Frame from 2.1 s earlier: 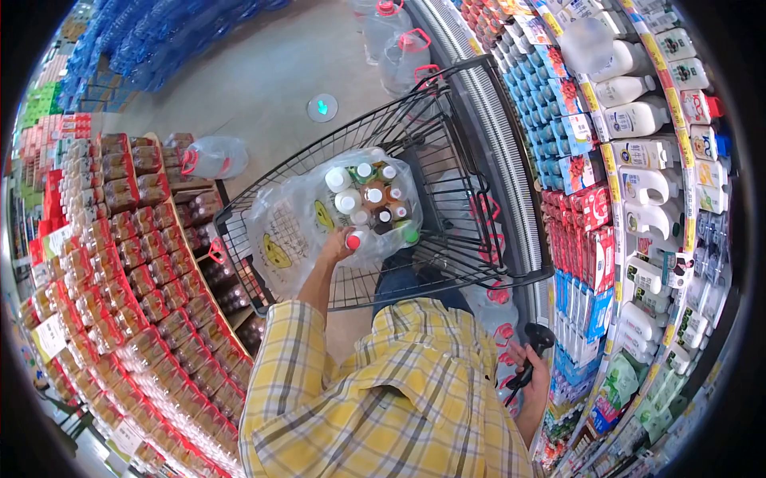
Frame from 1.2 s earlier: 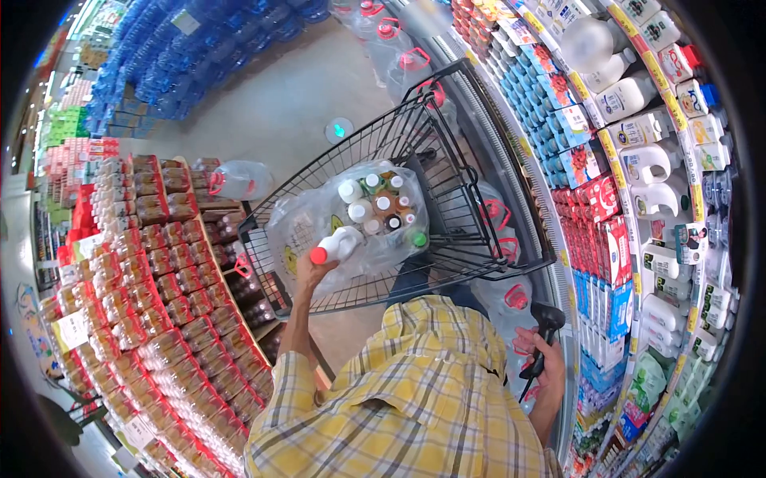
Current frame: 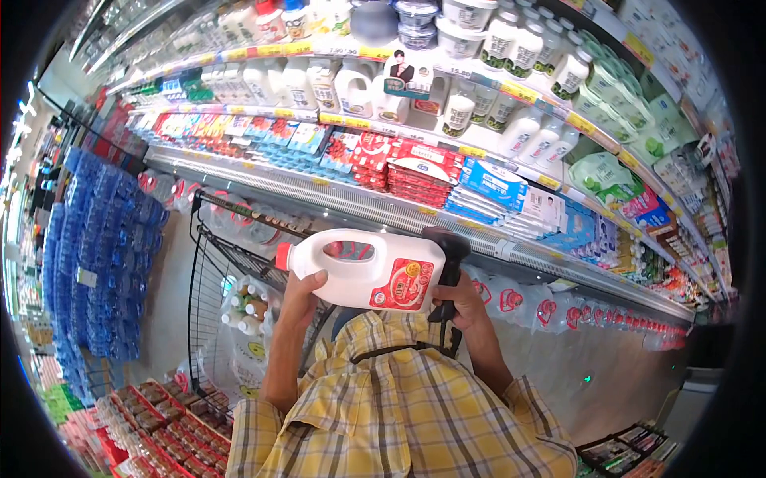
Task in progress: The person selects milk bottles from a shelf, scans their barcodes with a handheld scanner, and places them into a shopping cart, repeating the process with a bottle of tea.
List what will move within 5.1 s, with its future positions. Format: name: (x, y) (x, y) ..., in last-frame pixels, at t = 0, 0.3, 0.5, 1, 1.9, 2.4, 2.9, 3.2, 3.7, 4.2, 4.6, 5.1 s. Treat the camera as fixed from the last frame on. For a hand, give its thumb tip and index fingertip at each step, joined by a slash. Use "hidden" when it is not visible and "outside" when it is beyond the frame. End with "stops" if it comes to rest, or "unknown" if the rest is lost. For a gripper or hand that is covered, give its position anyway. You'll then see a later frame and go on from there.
white milk jug with red cap: (365, 270) (386, 267) (380, 277) (323, 273) (300, 284) (345, 271) (382, 245) (396, 243) (421, 179) (429, 129) (430, 118) (435, 107)
black handheld barcode scanner: (448, 263) (479, 256) (469, 288) (443, 292) (377, 346) (428, 277) (444, 273) (451, 268) (483, 293) (491, 334) stops
left hand: (324, 275)/(328, 249) (350, 264)/(355, 246) (353, 248)/(376, 237) (296, 237)/(324, 214) (299, 242)/(327, 241) (325, 240)/(324, 232) (377, 230)/(360, 209) (392, 234)/(378, 210) (420, 179)/(415, 153) (434, 122)/(425, 112) (434, 113)/(419, 102) (439, 98)/(425, 89)
right hand: (432, 291)/(432, 270) (436, 300)/(458, 264) (418, 326)/(443, 284) (421, 340)/(421, 302) (406, 384)/(384, 367) (419, 302)/(415, 284) (430, 277)/(432, 273) (435, 272)/(437, 271) (472, 294)/(469, 294) (489, 329)/(481, 329) stops

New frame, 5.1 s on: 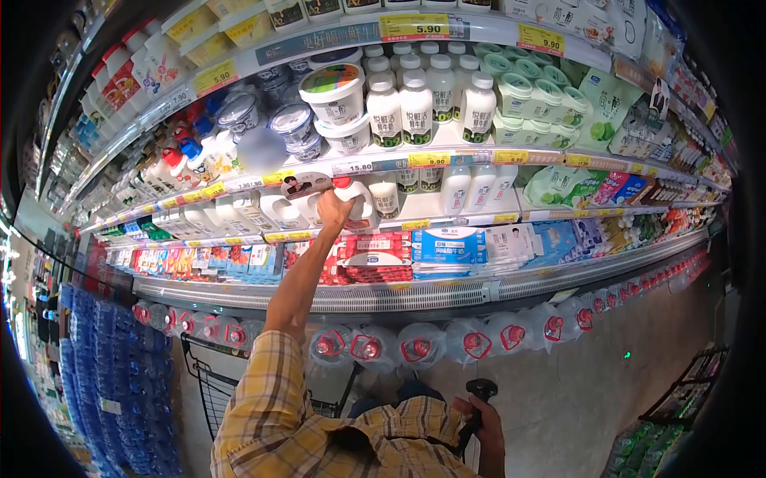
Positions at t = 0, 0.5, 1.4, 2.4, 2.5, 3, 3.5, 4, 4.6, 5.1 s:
black handheld barcode scanner: (479, 400) (476, 405) (476, 405) (470, 382) (462, 379) (435, 396) (472, 441) (476, 451) (469, 453) (474, 457)
black wire shopping cart: (227, 388) (227, 388) (227, 388) (227, 388) (227, 388) (250, 438) (257, 467) (254, 473) outside outside
left hand: (356, 196)/(341, 191) (358, 194)/(343, 191) (365, 184)/(345, 166) (320, 373)/(312, 362) (302, 403)/(291, 395) (304, 449)/(303, 451) (302, 454)/(298, 454) (296, 461)/(293, 463) (303, 470)/(299, 468) (314, 474)/(309, 473)
right hand: (476, 397)/(469, 396) (474, 400)/(464, 401) (475, 400)/(466, 399) (466, 380)/(460, 381) (456, 377)/(449, 379) (425, 400)/(427, 403) (463, 444)/(461, 444) (469, 452)/(466, 451) (464, 454)/(461, 452) (468, 456)/(467, 457)

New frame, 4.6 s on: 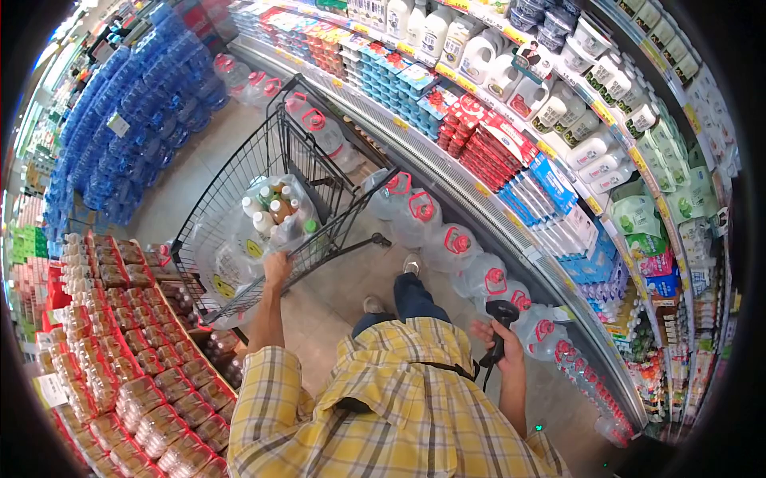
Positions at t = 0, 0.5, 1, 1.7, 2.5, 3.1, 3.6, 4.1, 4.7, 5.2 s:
white milk bottle with pink lettering: (251, 206) (251, 206) (251, 206) (251, 206) (251, 206) (251, 206) (251, 206) (251, 206) (325, 291) (309, 293)
black handheld barcode scanner: (499, 325) (495, 336) (492, 316) (525, 305) (543, 354) (556, 344) (559, 329) (555, 323) (549, 326) (559, 328)
black wire shopping cart: (278, 209) (280, 219) (284, 243) (327, 292) (384, 324) (395, 303) (399, 293) (383, 291) (387, 282) (387, 282)
left hand: (296, 256)/(291, 254) (300, 270)/(294, 266) (316, 294)/(310, 298) (364, 343)/(358, 341) (410, 365)/(411, 358) (425, 343)/(418, 340) (424, 341)/(417, 339) (436, 361)/(422, 335) (341, 293)/(322, 285) (329, 295)/(312, 287)
right hand: (497, 322)/(490, 321) (493, 331)/(487, 334) (488, 313)/(482, 315) (521, 305)/(515, 305) (540, 355)/(534, 354) (555, 342)/(548, 344) (558, 326)/(548, 328) (552, 319)/(548, 323) (545, 326)/(539, 328) (553, 325)/(545, 327)

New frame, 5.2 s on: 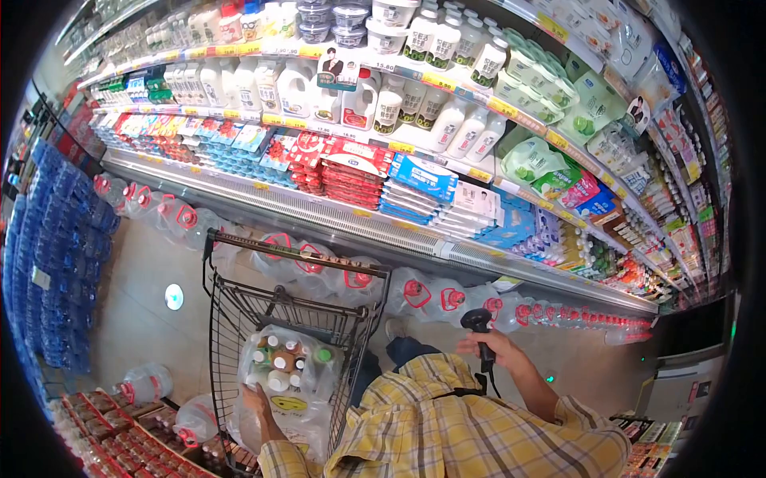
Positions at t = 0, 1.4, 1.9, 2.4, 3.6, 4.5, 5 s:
white milk bottle with pink lettering: (256, 380) (454, 293) (480, 267) (466, 272) (488, 275) (466, 280) (471, 283)
black handheld barcode scanner: (481, 332) (492, 288) (539, 241) (527, 263) (540, 273) (543, 296) (537, 329)
left hand: (259, 384)/(242, 383) (459, 307)/(442, 278) (454, 270)/(448, 252) (426, 254)/(435, 229) (464, 237)/(460, 234) (457, 250)/(456, 240) (469, 248)/(475, 229)
right hand: (471, 334)/(467, 336) (493, 269)/(475, 278) (524, 277)/(523, 251) (518, 308)/(513, 270) (526, 319)/(527, 276) (534, 331)/(539, 300) (562, 357)/(543, 346)

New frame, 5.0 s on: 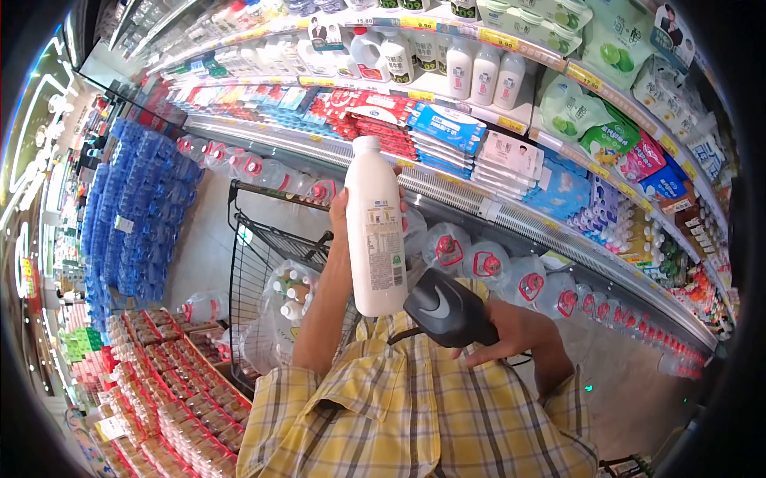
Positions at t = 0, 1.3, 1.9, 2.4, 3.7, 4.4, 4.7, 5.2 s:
white milk bottle with pink lettering: (375, 229) (442, 210) (481, 197) (528, 151) (532, 96) stops
black handheld barcode scanner: (449, 311) (520, 241) (514, 270) (540, 278) (527, 341) (527, 345) (531, 344) (534, 323)
left hand: (340, 187)/(399, 171) (423, 175)/(411, 165) (482, 135)/(469, 130) (546, 139)/(538, 115) (552, 81)/(548, 67) (544, 72)/(545, 64) (547, 73)/(547, 67) (517, 144)/(518, 119)
right hand: (470, 366)/(455, 337) (504, 254)/(503, 242) (531, 242)/(510, 239) (540, 272)/(528, 267) (524, 334)/(519, 334) (524, 337)/(519, 337) (528, 336)/(521, 339) (527, 317)/(524, 317)

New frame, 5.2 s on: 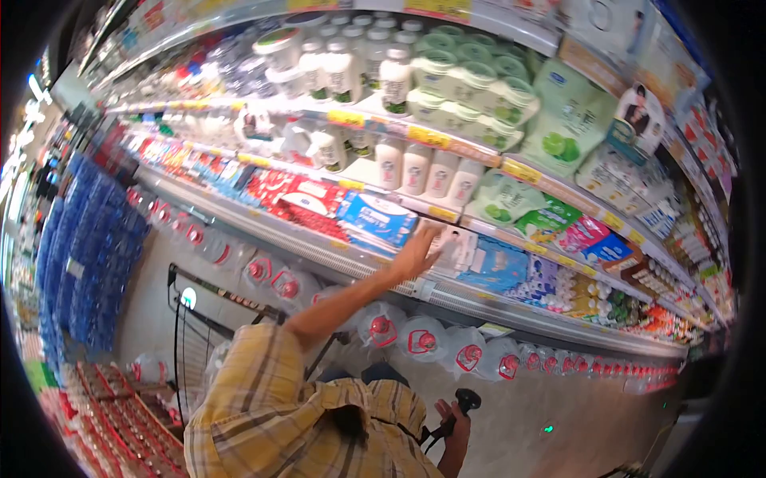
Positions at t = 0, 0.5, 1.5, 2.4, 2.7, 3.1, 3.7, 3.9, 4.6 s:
white milk bottle with red and green label: (234, 387) (234, 387) (232, 388) (236, 368) (311, 362) (321, 348) (320, 343) (314, 342) hidden
black handheld barcode scanner: (462, 409) (418, 352) (349, 383) (342, 356) (382, 363) (394, 346) (401, 330) (394, 335) (368, 381)
left hand: (440, 251)/(442, 226) (247, 393)/(242, 387) (235, 388)/(226, 385) (200, 384)/(190, 376) (258, 373)/(249, 358) (264, 348)/(259, 314) (272, 340)/(292, 322) (275, 336)/(290, 320) unknown
right hand: (454, 405)/(453, 403) (408, 352)/(411, 356) (331, 371)/(335, 378) (347, 353)/(331, 355) (389, 341)/(366, 346) (383, 358)/(376, 346) (369, 368)/(383, 331) (369, 365)/(386, 334) (365, 416)/(356, 392)

